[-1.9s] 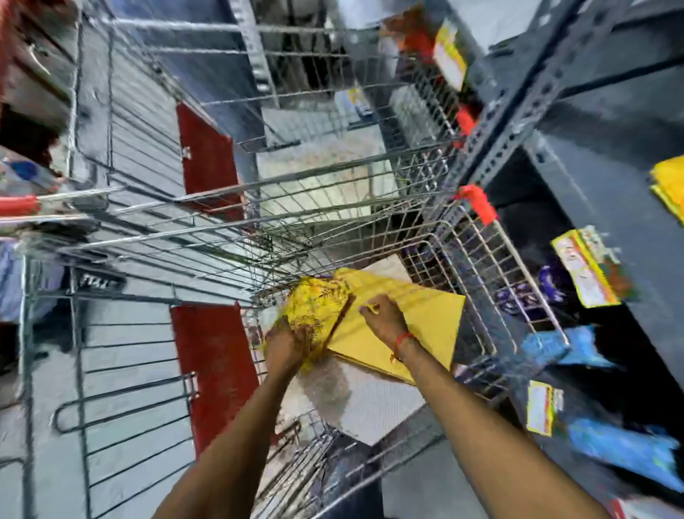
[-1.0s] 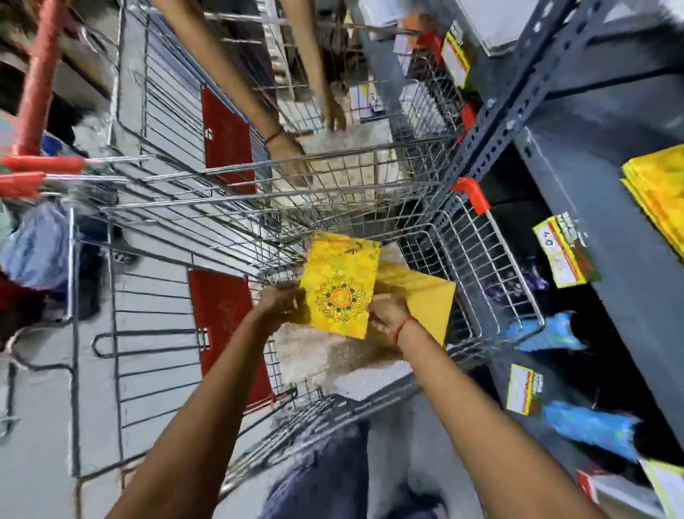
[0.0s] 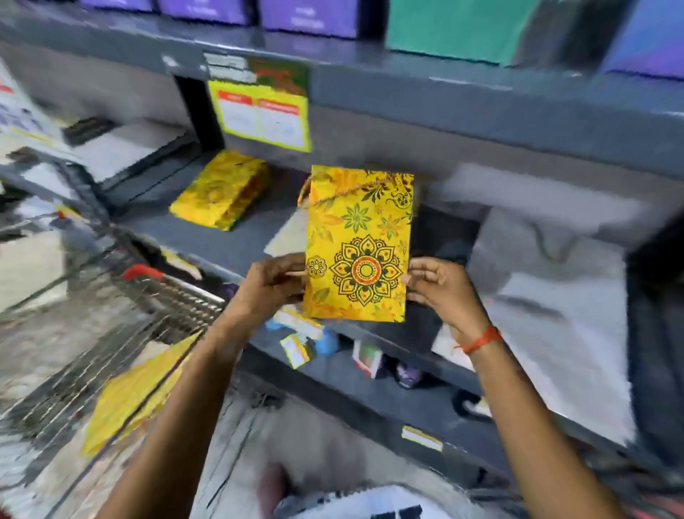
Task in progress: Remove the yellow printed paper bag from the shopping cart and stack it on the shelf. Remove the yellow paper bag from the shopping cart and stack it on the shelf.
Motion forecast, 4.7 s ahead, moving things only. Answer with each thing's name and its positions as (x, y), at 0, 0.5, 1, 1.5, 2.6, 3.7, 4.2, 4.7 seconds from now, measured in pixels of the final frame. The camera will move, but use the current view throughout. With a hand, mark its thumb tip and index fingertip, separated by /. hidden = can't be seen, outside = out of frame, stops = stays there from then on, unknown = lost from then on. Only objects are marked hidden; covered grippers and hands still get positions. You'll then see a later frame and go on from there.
yellow floral printed paper bag: (359, 244) (452, 254) (313, 231) (225, 211) (215, 188) (206, 192) stops
plain yellow paper bag: (137, 394) (137, 394) (137, 394) (137, 394) (137, 394) (98, 377) (23, 311) (193, 246)
left hand: (316, 283)/(327, 262) (402, 276)/(418, 258) (250, 248)/(260, 222) (166, 222)/(179, 213) (149, 205)/(154, 203) (78, 407)/(69, 400) outside (137, 309)/(141, 283)
right hand: (410, 282)/(407, 273) (500, 292)/(493, 278) (334, 253)/(328, 244) (230, 227)/(231, 223) (193, 197)/(217, 181) (138, 338)/(161, 325) (155, 301)/(141, 295) (266, 283)/(262, 276)

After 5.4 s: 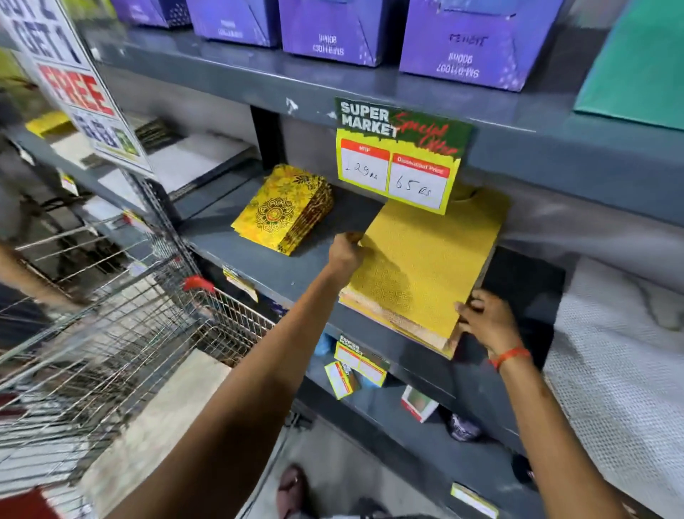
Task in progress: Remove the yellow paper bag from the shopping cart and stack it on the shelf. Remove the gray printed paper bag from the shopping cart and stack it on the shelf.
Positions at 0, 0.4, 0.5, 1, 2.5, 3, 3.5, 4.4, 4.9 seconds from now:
plain yellow paper bag: (425, 257) (421, 258) (413, 255) (458, 274) stops
gray patterned paper bag: (150, 428) (150, 428) (150, 428) (150, 428) (156, 421) (111, 406) (51, 368) (118, 333) (332, 312)
left hand: (363, 253)/(364, 248) (353, 250)/(356, 241) (345, 247)/(344, 234) (158, 360)/(160, 356) (100, 411)/(105, 414) (50, 354)/(60, 360) outside (43, 456)/(49, 408) (230, 378)/(251, 339)
right hand: (454, 308)/(459, 304) (442, 293)/(469, 279) (417, 280)/(442, 262) (191, 336)/(209, 323) (170, 470)/(194, 448) unknown

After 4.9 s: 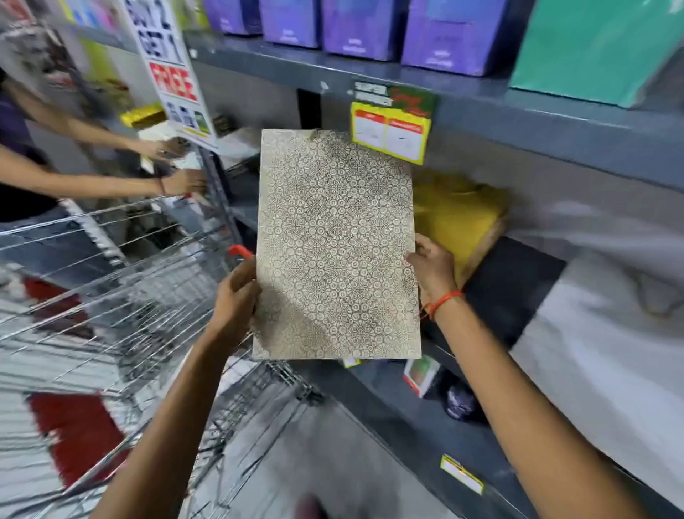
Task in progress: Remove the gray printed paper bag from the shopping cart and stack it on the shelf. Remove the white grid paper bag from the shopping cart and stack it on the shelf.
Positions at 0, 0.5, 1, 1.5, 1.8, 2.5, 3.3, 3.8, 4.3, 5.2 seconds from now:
gray patterned paper bag: (337, 244) (530, 288) (614, 344) (620, 354) (631, 368) stops
white grid paper bag: (203, 381) (203, 381) (203, 381) (203, 381) (203, 381) (203, 381) (178, 360) (171, 330) (197, 290) (430, 278)
left hand: (257, 296)/(276, 267) (445, 279)/(455, 256) (526, 316)/(539, 300) (534, 311)/(526, 288) (409, 261)/(395, 241) (179, 341)/(173, 355) (167, 400)/(167, 396) (124, 374)/(118, 367) (144, 365)/(136, 337) (351, 284)/(365, 263)
right hand: (407, 258)/(404, 238) (628, 341)/(617, 318) outside (644, 343)/(672, 329) (451, 272)/(473, 254) (207, 319)/(218, 303) (243, 331)/(255, 328) (236, 302)/(245, 306) (284, 291)/(278, 293) (508, 301)/(496, 284)

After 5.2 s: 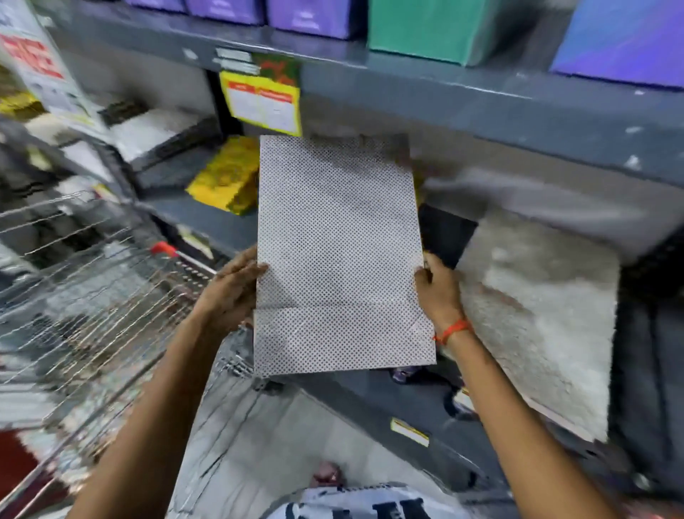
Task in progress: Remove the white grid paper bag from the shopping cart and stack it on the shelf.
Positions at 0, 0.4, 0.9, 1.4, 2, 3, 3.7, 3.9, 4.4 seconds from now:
white grid paper bag: (342, 255) (480, 269) (542, 288) (536, 306) (535, 305) (540, 306) stops
left hand: (268, 270)/(280, 247) (400, 259)/(423, 245) (466, 268)/(478, 258) (467, 283)/(473, 273) (455, 314)/(459, 311) (447, 360)/(442, 315) (445, 358)/(440, 313) (446, 356)/(439, 310) (450, 367)/(443, 318)
right hand: (422, 268)/(412, 253) (567, 313)/(554, 309) (639, 336)/(634, 334) (626, 353)/(623, 346) (611, 391)/(620, 392) (565, 427)/(607, 408) (565, 428)/(612, 410) (566, 430)/(613, 410) (564, 425)/(637, 394)

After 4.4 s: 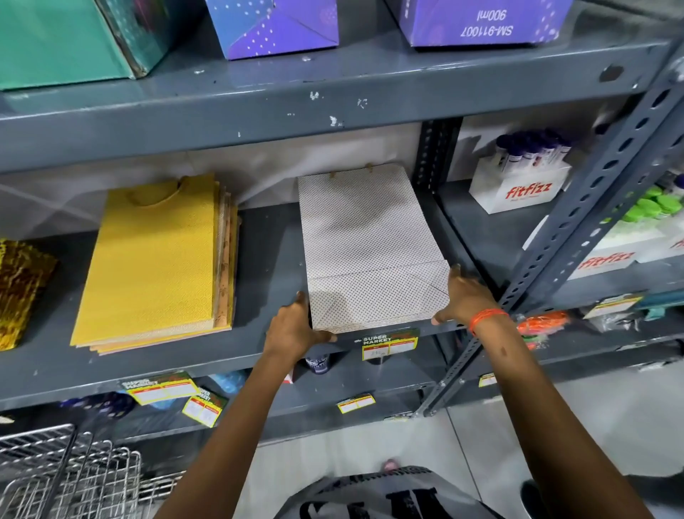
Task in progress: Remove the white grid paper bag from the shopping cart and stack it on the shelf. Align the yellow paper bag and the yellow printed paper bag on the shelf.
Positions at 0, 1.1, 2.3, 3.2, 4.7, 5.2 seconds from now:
plain yellow paper bag: (150, 260) (143, 272) (156, 269) (159, 270) (163, 262) (163, 262)
white grid paper bag: (369, 247) (312, 250) (312, 250) (312, 250) (312, 250) hidden
left hand: (340, 341)/(312, 304) (114, 349)/(95, 311) (107, 356)/(100, 308) (104, 354)/(104, 325) outside outside
right hand: (432, 321)/(456, 268) (200, 334)/(218, 273) (202, 329)/(219, 287) (205, 332)/(220, 288) (5, 338)/(38, 266) outside/(4, 319)

